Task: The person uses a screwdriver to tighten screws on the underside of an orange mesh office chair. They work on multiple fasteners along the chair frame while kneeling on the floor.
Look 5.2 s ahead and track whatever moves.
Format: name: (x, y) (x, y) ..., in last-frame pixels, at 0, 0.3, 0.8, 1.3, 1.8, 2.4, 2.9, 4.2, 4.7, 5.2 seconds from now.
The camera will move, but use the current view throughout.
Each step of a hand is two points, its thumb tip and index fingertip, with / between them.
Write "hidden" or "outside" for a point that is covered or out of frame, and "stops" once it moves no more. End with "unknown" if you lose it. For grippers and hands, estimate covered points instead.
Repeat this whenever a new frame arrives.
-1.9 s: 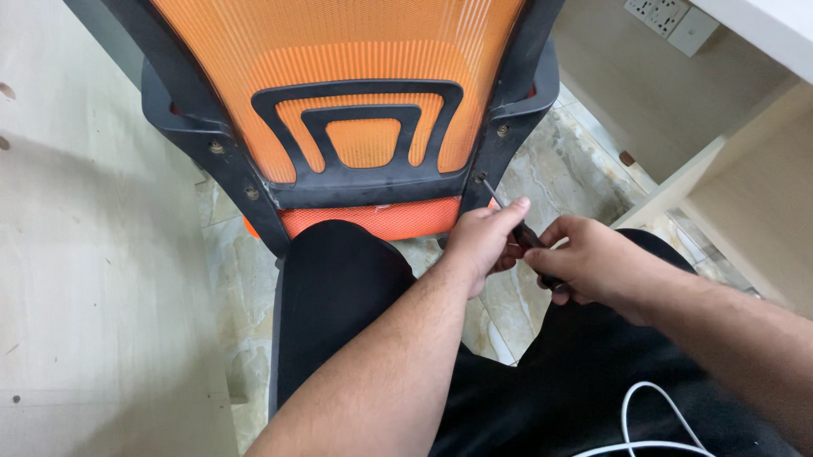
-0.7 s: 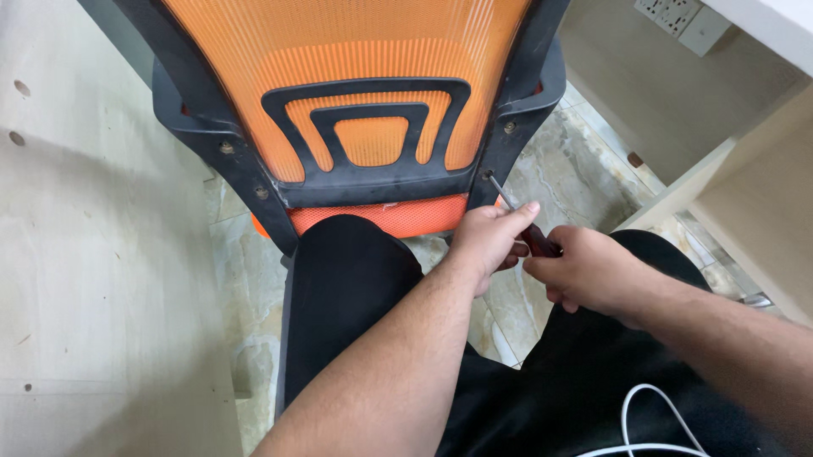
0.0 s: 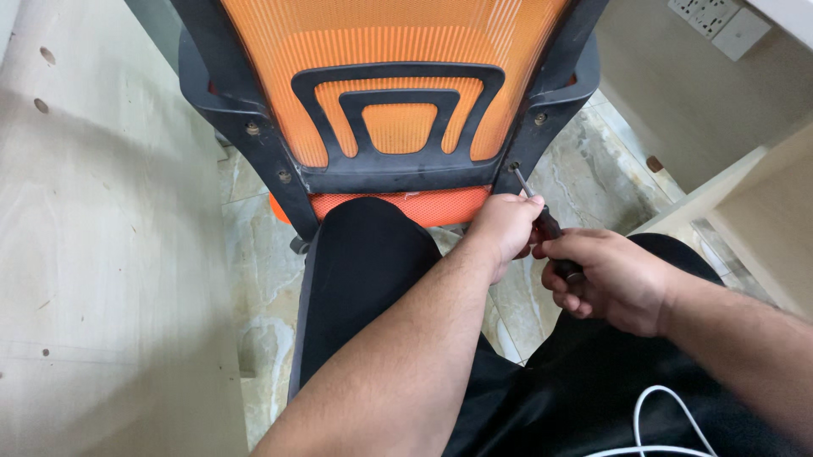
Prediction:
left hand: (544, 195)/(550, 218) (557, 202)/(548, 224) (560, 209)/(550, 223) (559, 210)/(550, 230) (547, 204)/(552, 219) (558, 202)/(555, 226) (554, 209)/(553, 219) (558, 203)/(544, 221) (555, 199)/(554, 217) (553, 196)/(554, 217)
right hand: (542, 240)/(537, 258) (537, 249)/(546, 262) (550, 263)/(566, 249) (553, 249)/(556, 265) (558, 237)/(552, 245) (568, 233)/(562, 236) (554, 242)/(556, 239) (559, 236)/(539, 243) (559, 231)/(549, 241) (557, 235)/(535, 251)

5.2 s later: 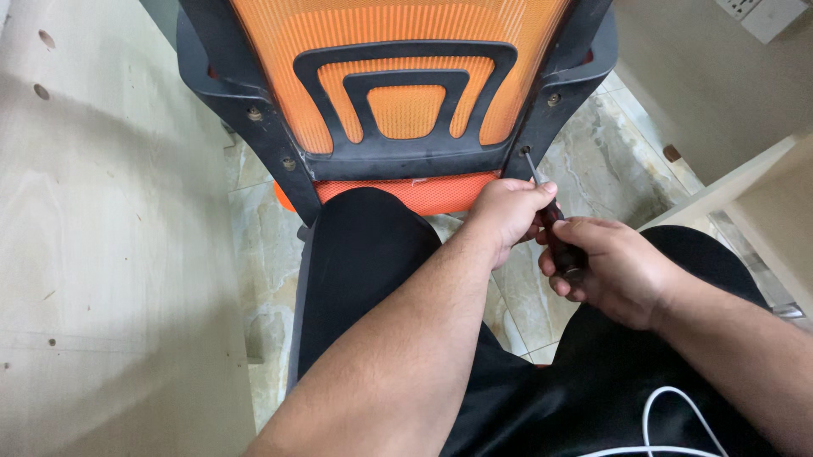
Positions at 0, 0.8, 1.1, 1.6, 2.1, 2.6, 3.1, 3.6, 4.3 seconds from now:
red and black screwdriver: (553, 213) (554, 217) (548, 212) (556, 210) (558, 206) (560, 205) (564, 204) (562, 197) (562, 206)
left hand: (557, 185)/(558, 206) (563, 193)/(553, 209) (552, 184)/(552, 203) (556, 190)/(555, 203) (555, 185)/(558, 201) (557, 178)/(564, 198) (561, 177)/(566, 198) (559, 170)/(567, 192) (571, 181)/(565, 206)
right hand: (560, 225)/(537, 242) (544, 242)/(568, 239) (547, 231)/(531, 245) (572, 225)/(547, 238) (559, 217)/(546, 241) (562, 207)/(546, 221) (564, 202)/(550, 220) (571, 198)/(551, 212) (589, 219)/(568, 234)

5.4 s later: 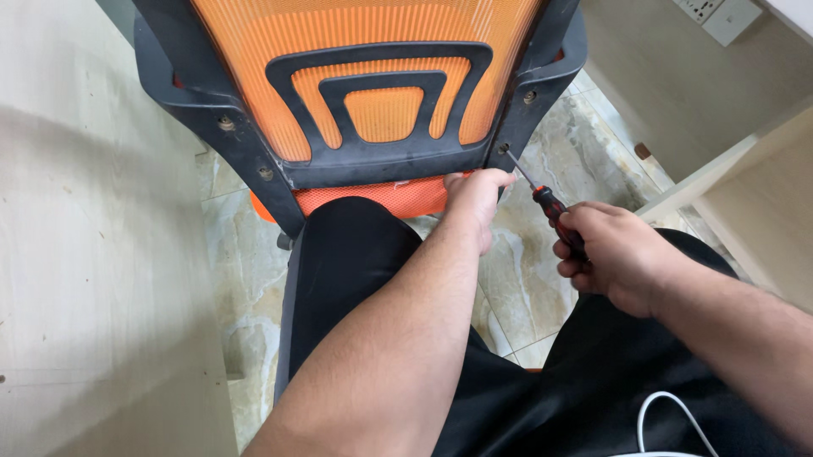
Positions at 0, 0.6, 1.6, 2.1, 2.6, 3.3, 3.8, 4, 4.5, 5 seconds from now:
left hand: (511, 180)/(462, 173) (487, 163)/(488, 180) (501, 175)/(496, 182) (501, 177)/(503, 186) (500, 182)/(498, 185) (506, 182)/(504, 186) (504, 186)/(505, 190) (503, 182)/(499, 186) (505, 191)/(507, 195) (504, 186)/(506, 192)
right hand: (569, 219)/(556, 229) (547, 225)/(553, 224) (569, 211)/(549, 218) (570, 222)/(586, 217) (557, 223)/(553, 227) (556, 209)/(550, 225) (561, 210)/(543, 224) (549, 218)/(550, 230) (545, 224)/(539, 236) (548, 228)/(555, 244)

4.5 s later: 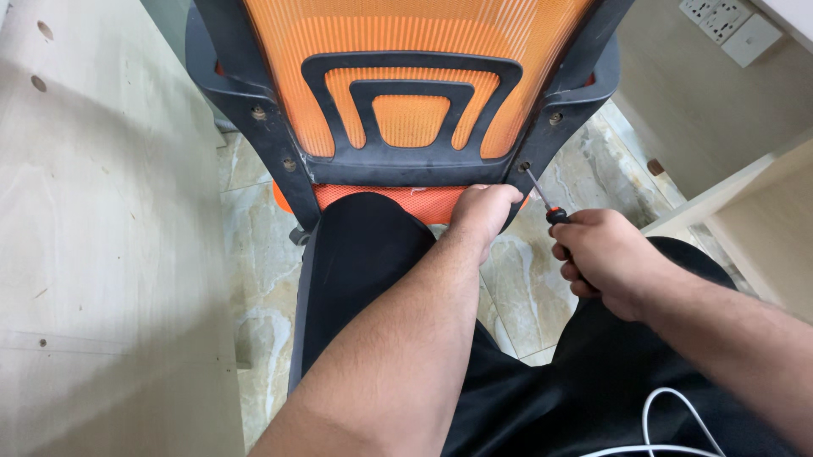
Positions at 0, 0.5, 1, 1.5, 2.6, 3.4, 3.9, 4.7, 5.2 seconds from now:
left hand: (518, 195)/(520, 200) (518, 190)/(519, 197) (514, 167)/(509, 197) (523, 171)/(511, 192) (508, 181)/(500, 193) (506, 178)/(494, 196) (505, 178)/(496, 195) (499, 177)/(494, 197) (511, 169)/(501, 197)
right hand: (558, 229)/(551, 242) (561, 233)/(566, 250) (566, 224)/(559, 239) (569, 222)/(554, 235) (562, 225)/(562, 239) (570, 217)/(549, 232) (568, 222)/(551, 236) (568, 238)/(558, 249) (560, 235)/(567, 236)

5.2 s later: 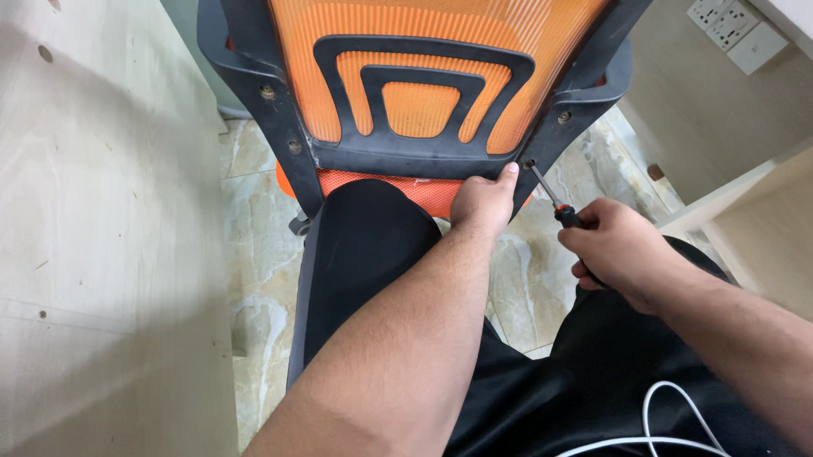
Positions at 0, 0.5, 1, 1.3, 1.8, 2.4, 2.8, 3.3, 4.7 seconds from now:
red and black screwdriver: (569, 218) (571, 216) (606, 190) (603, 192) (601, 196) (607, 188) (604, 194) (603, 192) (597, 186)
left hand: (515, 167)/(504, 194) (524, 175)/(517, 189) (525, 185)/(516, 202) (524, 189)/(510, 204) (529, 206)/(507, 209) (541, 198)/(496, 184) (531, 172)/(501, 190) (527, 169)/(500, 187) (457, 139)/(507, 169)
right hand: (563, 233)/(570, 234) (574, 206)/(554, 220) (609, 189)/(595, 203) (608, 194)/(593, 206) (598, 199)/(596, 209) (598, 201)/(598, 202) (597, 206)/(595, 209) stops

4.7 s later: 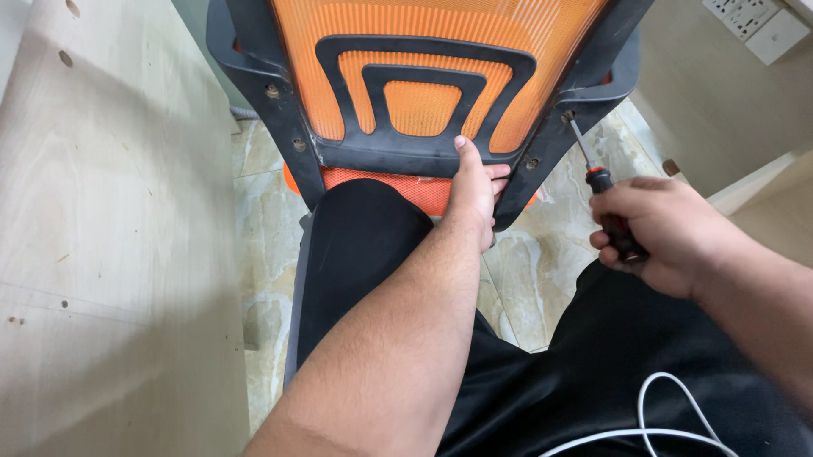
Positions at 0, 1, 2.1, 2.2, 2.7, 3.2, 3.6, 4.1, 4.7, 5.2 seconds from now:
left hand: (460, 138)/(512, 168) (488, 136)/(509, 166) (543, 179)/(503, 174) (543, 182)/(504, 175) (533, 189)/(502, 171) (543, 196)/(506, 175) (565, 153)/(554, 174) (592, 155)/(594, 173) (605, 163)/(598, 188) (611, 167)/(606, 191)
right hand: (600, 203)/(604, 208) (608, 190)/(599, 205) (602, 199)/(602, 203) (601, 191)/(591, 202) (596, 199)/(598, 204) (604, 162)/(580, 173) (601, 191)/(595, 194) (587, 225)/(605, 216) (589, 224)/(607, 212) (607, 193)/(582, 204)

